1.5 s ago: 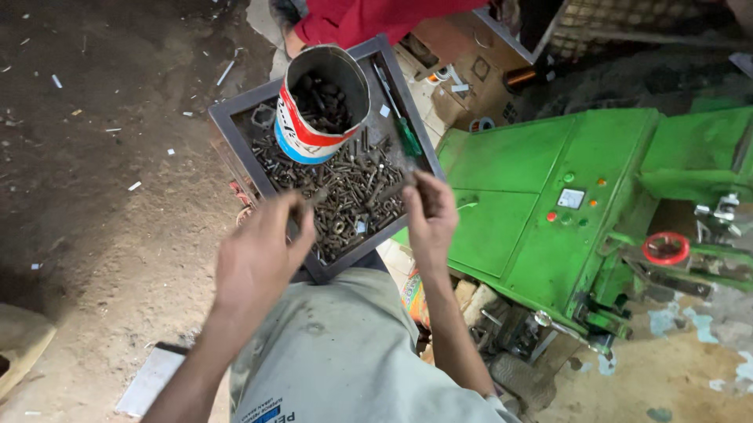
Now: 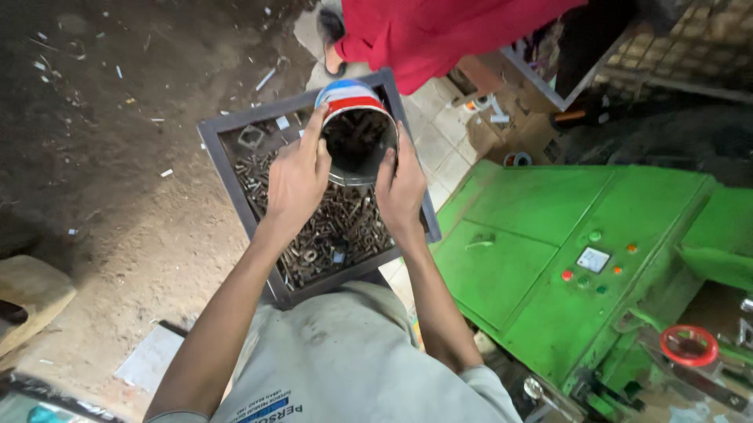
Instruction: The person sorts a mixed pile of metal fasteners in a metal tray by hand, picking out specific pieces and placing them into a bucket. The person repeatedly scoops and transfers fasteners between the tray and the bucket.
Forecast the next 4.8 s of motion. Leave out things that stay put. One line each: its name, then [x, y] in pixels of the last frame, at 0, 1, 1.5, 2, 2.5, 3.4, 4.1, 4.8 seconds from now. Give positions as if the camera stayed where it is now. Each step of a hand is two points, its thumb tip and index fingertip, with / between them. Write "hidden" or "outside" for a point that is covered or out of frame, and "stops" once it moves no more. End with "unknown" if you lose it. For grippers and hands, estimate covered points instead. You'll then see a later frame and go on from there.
red, white and blue tin bucket: [354, 133] [346, 154] [330, 203] stops
pile of loose metal fasteners: [329, 226] [329, 226] [301, 239] [302, 233] [303, 235] stops
left hand: [322, 152]/[317, 110] [277, 186]/[266, 155] [286, 271]/[270, 224] [291, 302]/[293, 231] [290, 261]/[287, 218] [289, 234]/[290, 220] [285, 268]/[275, 221] [255, 295]/[248, 273]
right hand: [391, 155]/[398, 127] [400, 163]/[400, 152] [297, 292]/[309, 218] [308, 289]/[301, 220] [312, 281]/[309, 216] [307, 248]/[326, 209] [303, 286]/[300, 220] [275, 281]/[266, 240]

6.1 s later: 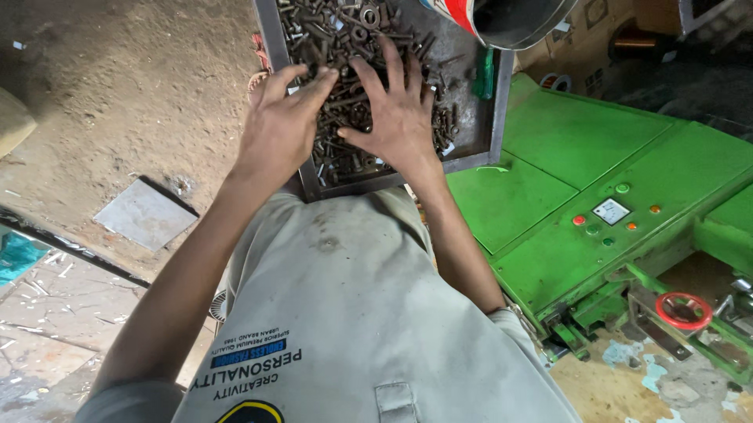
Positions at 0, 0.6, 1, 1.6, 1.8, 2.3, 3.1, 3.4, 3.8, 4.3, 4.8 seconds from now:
handful of bolts, nuts and washers: hidden hidden hidden hidden hidden hidden [381, 99] [388, 90] [426, 106] [515, 133] outside
pile of loose metal fasteners: [362, 94] [364, 90] [364, 95] [366, 95] [363, 93] [364, 90] [385, 109] stops
left hand: [313, 112]/[332, 73] [267, 96]/[272, 74] [306, 119]/[309, 94] [352, 124]/[346, 94] [361, 120]/[363, 108] [334, 144]/[342, 118] [323, 141]/[330, 125] [328, 133]/[336, 109] [404, 95]/[455, 55] [465, 70]/[492, 45] [458, 89]/[491, 54]
right hand: [345, 137]/[358, 57] [331, 120]/[321, 79] [355, 144]/[366, 85] [336, 143]/[378, 52] [354, 123]/[364, 50] [342, 146]/[361, 53] [368, 127]/[362, 78] [371, 113]/[375, 67] [411, 119]/[422, 86] [506, 130]/[523, 95] outside

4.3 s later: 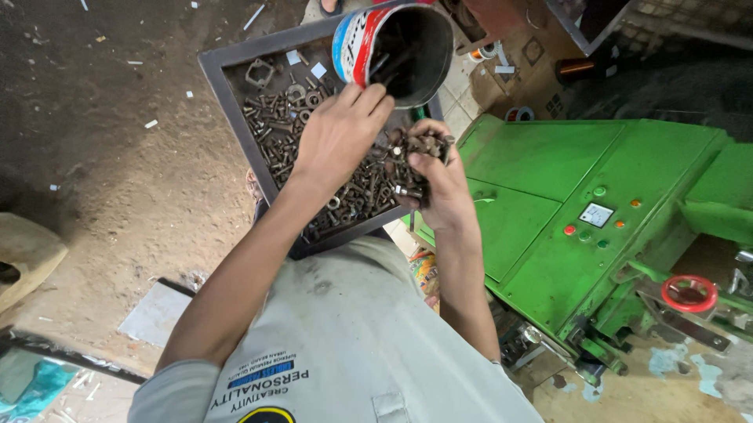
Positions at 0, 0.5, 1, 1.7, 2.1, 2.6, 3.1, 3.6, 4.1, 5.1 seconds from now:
handful of bolts, nuts and washers: [421, 159] [433, 46] [401, 56] hidden hidden hidden hidden hidden hidden hidden
handful of bolts, nuts and washers: hidden hidden hidden hidden hidden hidden hidden [350, 175] [359, 175] [377, 148]
pile of loose metal fasteners: [329, 170] [329, 170] [329, 170] [329, 170] [334, 165] [336, 164] [333, 163] [335, 159] [330, 154] [323, 160]
left hand: [372, 123]/[385, 101] [372, 137]/[385, 107] [375, 129]/[381, 108] [363, 137]/[380, 105] [331, 215]/[322, 167] [344, 193]/[343, 148] [323, 195]/[318, 153] [329, 189]/[328, 159] [326, 211]/[333, 190] [259, 193]/[269, 178]
right hand: [412, 158]/[419, 130] [431, 35]/[447, 12] [394, 60]/[406, 35] [431, 90]/[433, 77] [362, 223]/[399, 158] [348, 206]/[367, 147] [325, 193]/[343, 148] [325, 192]/[338, 147] [328, 183]/[341, 147] [365, 151]/[374, 128]

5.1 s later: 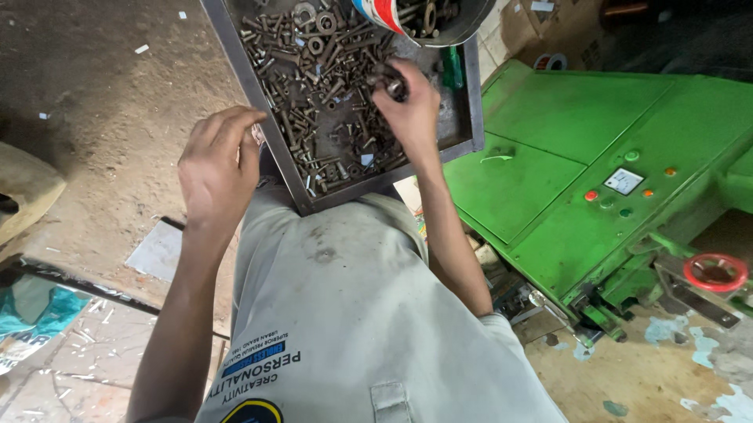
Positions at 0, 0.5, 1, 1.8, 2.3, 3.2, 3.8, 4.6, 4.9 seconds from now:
handful of bolts, nuts and washers: [393, 86] [426, 99] [406, 123] outside hidden hidden hidden hidden hidden
pile of loose metal fasteners: [324, 100] [324, 100] [324, 100] [324, 100] [324, 100] [339, 104] [331, 110] [331, 113] [323, 114]
left hand: [247, 133]/[258, 114] [298, 141]/[310, 126] [366, 98]/[411, 72] outside outside [335, 84]/[327, 55] [304, 136]/[305, 69] [271, 97]/[270, 67] [260, 75]/[238, 20]
right hand: [378, 89]/[391, 60] [417, 84]/[421, 64] [408, 116]/[424, 95] outside outside [370, 98]/[387, 61] [322, 153]/[346, 71] [290, 96]/[326, 25] [290, 114]/[313, 48]

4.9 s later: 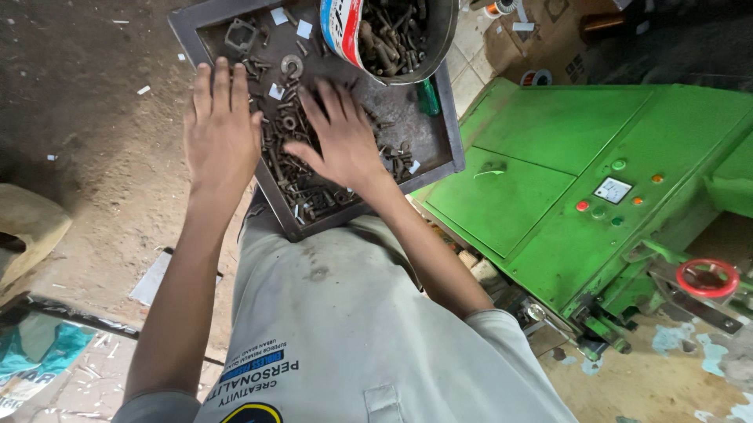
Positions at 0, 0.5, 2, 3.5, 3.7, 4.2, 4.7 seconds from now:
handful of bolts, nuts and washers: hidden hidden [332, 139] [330, 126] [346, 130] [371, 163] [431, 93]
pile of loose metal fasteners: [318, 147] [328, 151] [330, 155] [327, 146] stops
left hand: [259, 115]/[237, 69] [286, 155]/[286, 132] [307, 155]/[299, 144] [275, 159]/[273, 148] [279, 165]/[277, 153] [324, 128]/[374, 114] [374, 50]/[438, 30]
right hand: [288, 148]/[305, 89] [297, 179]/[310, 101] [293, 166]/[297, 110] [317, 136]/[319, 102] [330, 134]/[334, 108] [358, 172]/[371, 144] [496, 124]/[456, 96]

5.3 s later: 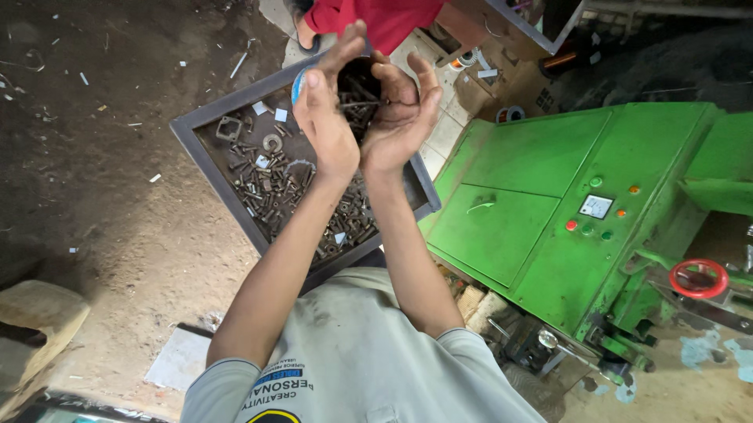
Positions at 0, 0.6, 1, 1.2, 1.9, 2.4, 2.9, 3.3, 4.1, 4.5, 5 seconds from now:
red, white and blue tin bucket: [347, 94] [347, 94] [347, 94] [347, 94] [347, 94] [349, 112] [380, 154] [361, 147] [319, 126] stops
pile of loose metal fasteners: [300, 200] [300, 200] [297, 210] [294, 213] [308, 216] [308, 216] [308, 216] [308, 216] [308, 216] [301, 213] [299, 201]
left hand: [312, 75]/[359, 45] [329, 132]/[332, 102] [309, 260]/[308, 228] [319, 258]/[321, 230] [326, 173]/[356, 139] [338, 180]/[346, 173] [408, 206]/[404, 205] [401, 206]/[399, 204] [335, 186]/[350, 166] [253, 144]/[219, 120] [208, 165]/[173, 145]
right hand: [444, 96]/[415, 59] [420, 173]/[417, 161] [363, 231]/[359, 194] [343, 219]/[333, 191] [368, 188]/[372, 158] [414, 148]/[406, 124] [470, 136]/[436, 128] [473, 111]/[417, 108] [422, 140]/[406, 140] [278, 174]/[277, 126] [262, 163]/[266, 114]

